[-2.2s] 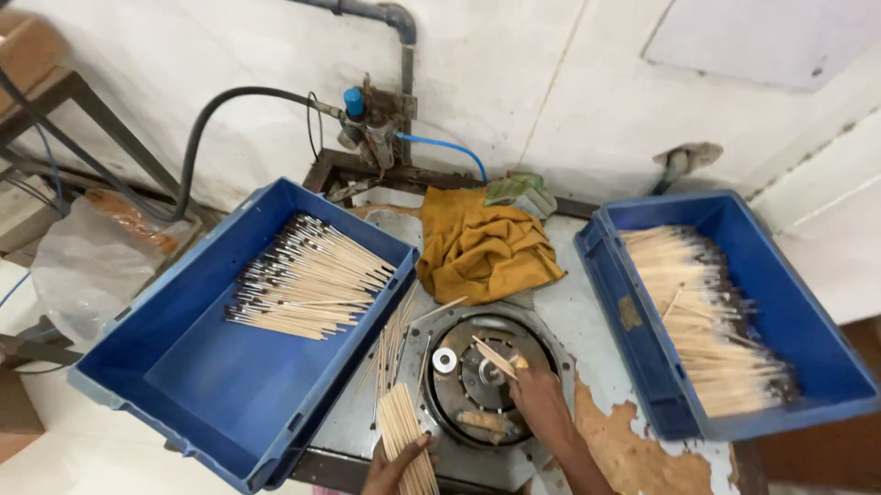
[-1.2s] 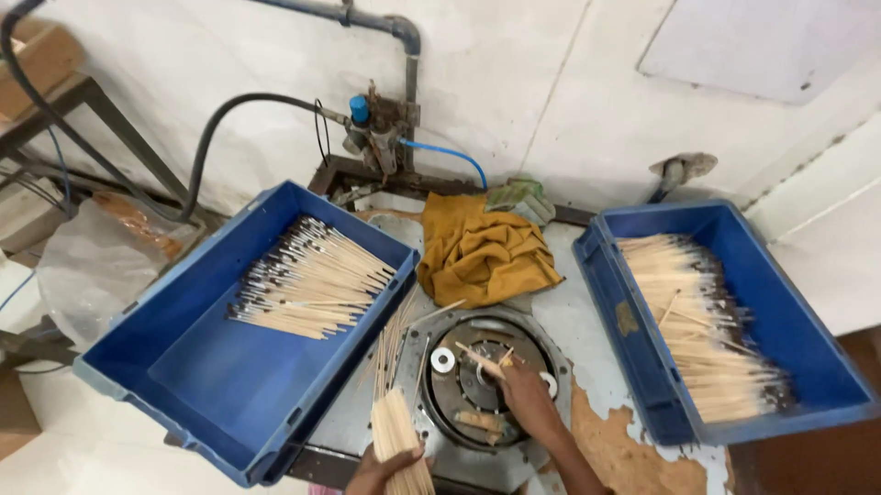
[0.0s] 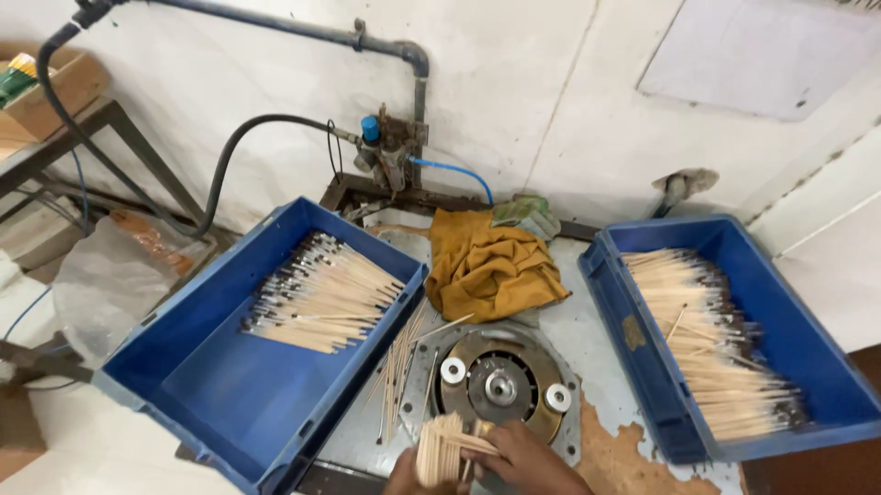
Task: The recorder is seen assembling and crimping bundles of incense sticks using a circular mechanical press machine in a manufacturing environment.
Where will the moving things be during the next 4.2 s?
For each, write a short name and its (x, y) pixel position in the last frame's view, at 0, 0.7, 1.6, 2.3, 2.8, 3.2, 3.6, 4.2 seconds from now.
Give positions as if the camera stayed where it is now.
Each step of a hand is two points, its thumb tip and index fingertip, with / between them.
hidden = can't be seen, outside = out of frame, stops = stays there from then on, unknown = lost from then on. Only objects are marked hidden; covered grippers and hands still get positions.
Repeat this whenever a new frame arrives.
large bundle of wooden sticks: (438, 456) (410, 457) (413, 457) (404, 453) (414, 443) (404, 448) (418, 439) (416, 454)
small bunch of wooden sticks: (474, 443) (492, 380) (503, 375) (489, 381) (524, 371) (486, 372) (498, 406) (487, 398)
left hand: (449, 494)/(442, 466) (428, 473)/(422, 453) (434, 465)/(425, 442) (421, 457)/(414, 440) (437, 446)/(427, 429) (423, 460)/(417, 443) (443, 458)/(439, 434) (440, 471)/(433, 440)
right hand: (477, 455)/(488, 458) (506, 400)/(507, 392) (504, 399)/(504, 395) (512, 399)/(516, 395) (521, 403)/(513, 391) (509, 395)/(512, 393) (499, 434)/(497, 427) (497, 420)/(496, 411)

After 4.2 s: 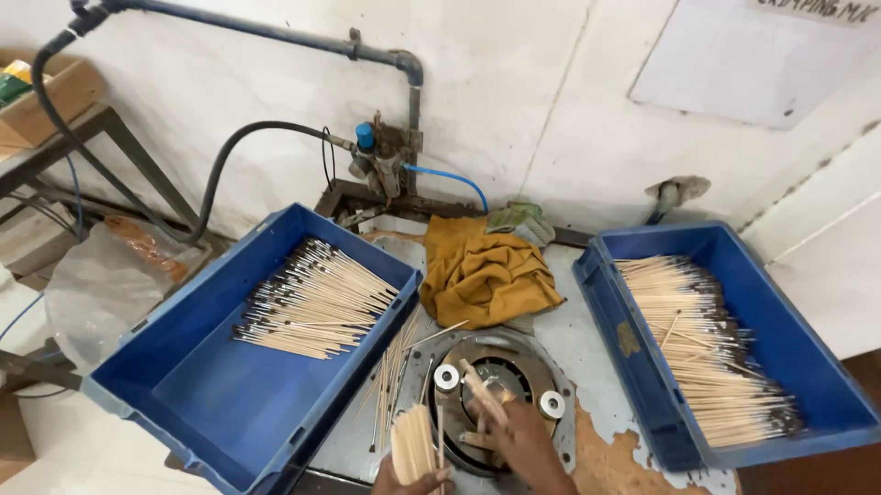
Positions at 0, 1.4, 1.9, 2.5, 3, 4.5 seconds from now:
small bunch of wooden sticks: (485, 395) (494, 409) (485, 383) (467, 430) (488, 382) (492, 369)
left hand: (439, 468)/(431, 437) (439, 470)/(433, 445) (427, 450)/(423, 439) (442, 466)/(436, 438) (421, 468)/(418, 454) (430, 443)/(419, 433)
right hand: (495, 416)/(494, 407) (493, 425)/(492, 419) (512, 393)/(514, 388) (483, 437)/(483, 431) (507, 402)/(508, 390) (515, 392)/(519, 385)

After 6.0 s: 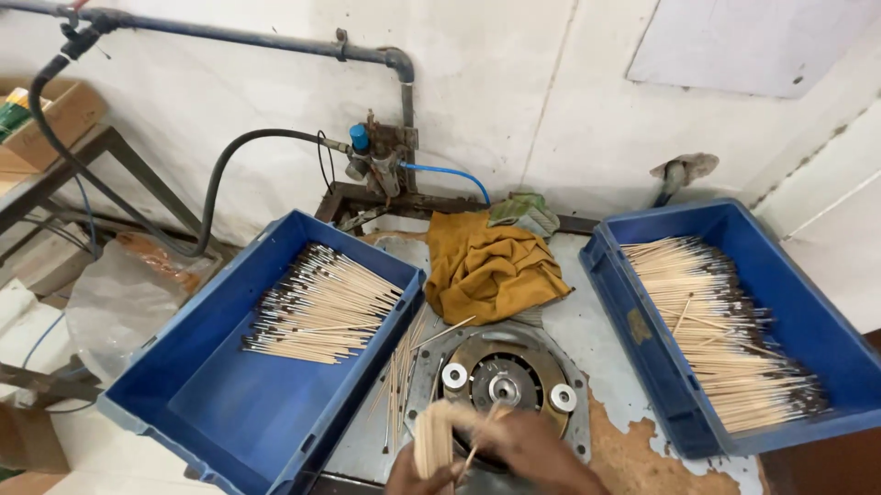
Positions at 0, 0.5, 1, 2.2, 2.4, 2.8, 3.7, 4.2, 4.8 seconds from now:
large bundle of wooden sticks: (432, 448) (418, 462) (421, 440) (422, 459) (430, 455) (427, 447) (428, 440) (429, 444) (417, 449)
small bunch of wooden sticks: (471, 419) (498, 384) (524, 368) (497, 383) (497, 396) (500, 378) (497, 375) (488, 405) (500, 379)
left hand: (455, 463)/(446, 434) (438, 468)/(428, 452) (445, 452)/(439, 436) (439, 468)/(432, 450) (455, 476)/(447, 445) (447, 461)/(440, 444) (448, 451)/(440, 439) (454, 468)/(446, 444) (439, 461)/(433, 448)
right hand: (496, 434)/(487, 423) (517, 397)/(520, 391) (516, 394)/(523, 395) (517, 399)/(520, 391) (500, 419)/(504, 408) (528, 395)/(527, 384) (525, 394)/(523, 383) (492, 427)/(495, 419) (516, 398)/(520, 387)

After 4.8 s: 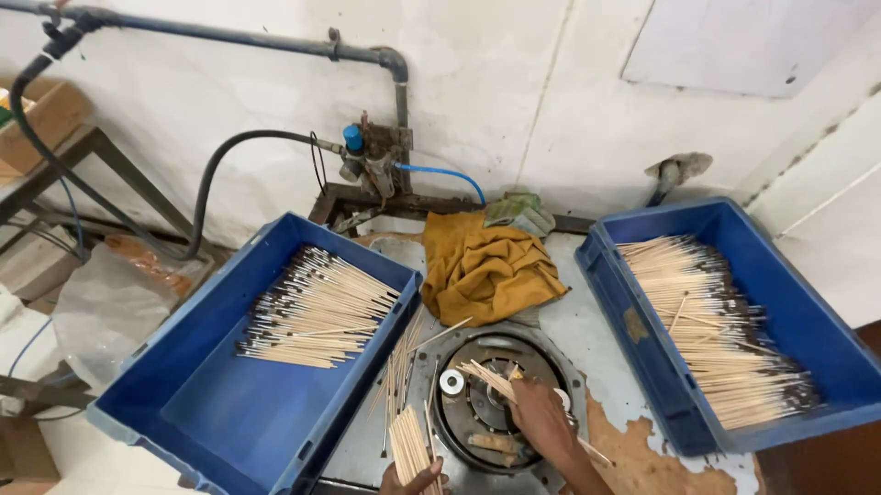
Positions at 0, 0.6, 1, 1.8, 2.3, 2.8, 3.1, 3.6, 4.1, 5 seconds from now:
large bundle of wooden sticks: (413, 454) (419, 444) (417, 457) (428, 481) (439, 488) (435, 492) outside outside (295, 329) (280, 348)
small bunch of wooden sticks: (494, 381) (502, 371) (494, 377) (489, 386) (511, 433) (516, 447) (598, 440) hidden hidden hidden
left hand: (435, 465)/(429, 452) (442, 451)/(438, 436) (437, 464)/(432, 449) (449, 477)/(441, 458) (463, 492)/(458, 471) outside/(459, 490) outside/(429, 480) outside/(429, 477) (288, 344)/(290, 316) (318, 335)/(314, 336)
right hand: (511, 399)/(515, 388) (520, 399)/(518, 384) (510, 402)/(511, 391) (510, 403)/(515, 397) (492, 443)/(500, 461) (508, 466)/(490, 471) (603, 456)/(593, 428) (642, 417)/(644, 408) (729, 349)/(722, 349) (717, 369)/(729, 369)

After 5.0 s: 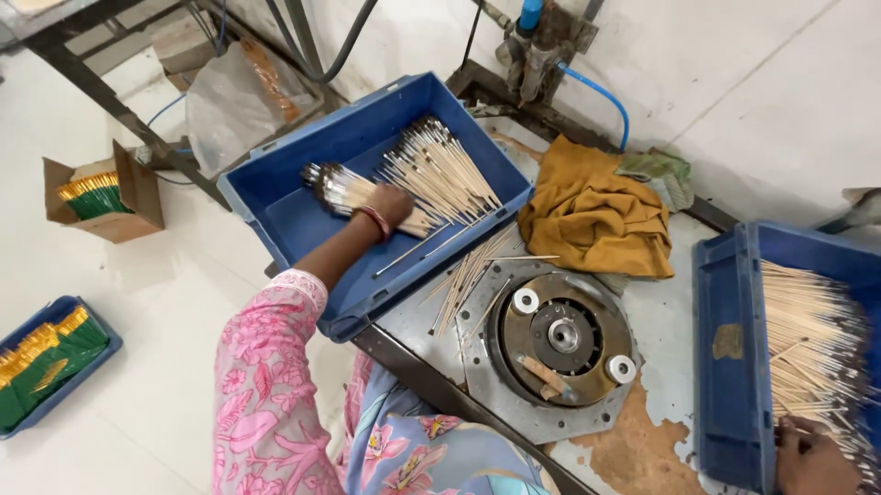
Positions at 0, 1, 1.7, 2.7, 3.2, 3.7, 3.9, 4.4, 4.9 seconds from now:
large bundle of wooden sticks: (369, 201) (371, 229) (484, 370) (475, 378) (458, 364) (485, 366) (470, 359) (476, 363) (468, 360)
small bunch of wooden sticks: hidden hidden hidden (553, 367) (572, 332) (519, 363) (600, 344) (605, 317) (567, 316)
left hand: (405, 204)/(401, 204) (388, 241)/(376, 217) (509, 352)/(512, 322) (496, 358)/(479, 319) (478, 357)/(469, 332) (509, 380)/(510, 344) (495, 356)/(493, 336) (494, 376)/(490, 337) (488, 358)/(486, 339)
right hand: (785, 421)/(797, 427) (778, 412)/(777, 422) (562, 306)/(563, 289) (569, 360)/(564, 359) (573, 333)/(573, 333) (528, 365)/(532, 360) (604, 352)/(590, 342) (577, 338)/(566, 340) (577, 342)/(579, 343)

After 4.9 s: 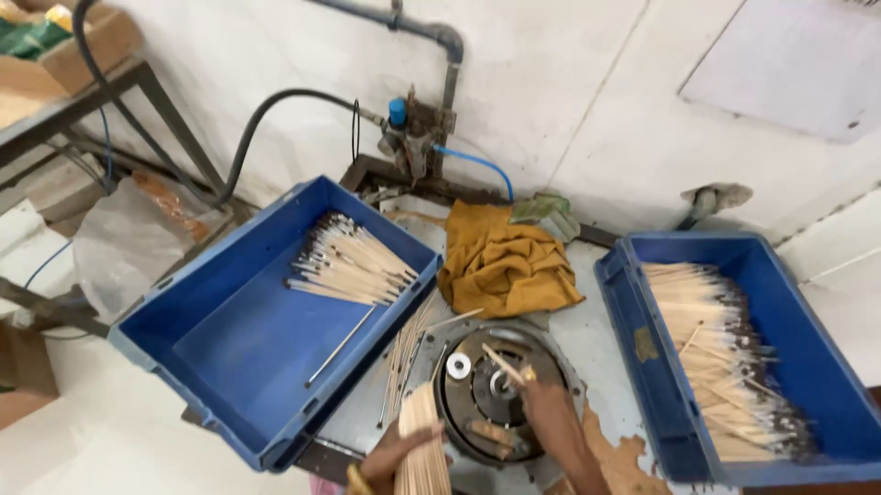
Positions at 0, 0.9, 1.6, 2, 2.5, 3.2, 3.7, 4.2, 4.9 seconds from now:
small bunch of wooden sticks: (505, 366) (501, 370) (504, 362) (508, 372) (501, 366) (548, 381) (516, 378) (496, 371) (519, 366)
left hand: (438, 435)/(434, 414) (428, 449)/(425, 419) (444, 447)/(442, 407) (436, 460)/(415, 421) (437, 442)/(427, 421) (446, 443)/(448, 412) (441, 454)/(419, 419) (438, 456)/(430, 418) (441, 443)/(423, 408)
right hand: (521, 389)/(523, 390) (519, 394)/(520, 390) (530, 389)/(531, 385) (512, 391)/(508, 396) (527, 392)/(529, 394) (537, 405)/(530, 388) (512, 401)/(503, 390) (520, 393)/(524, 394) (527, 391)/(527, 391)

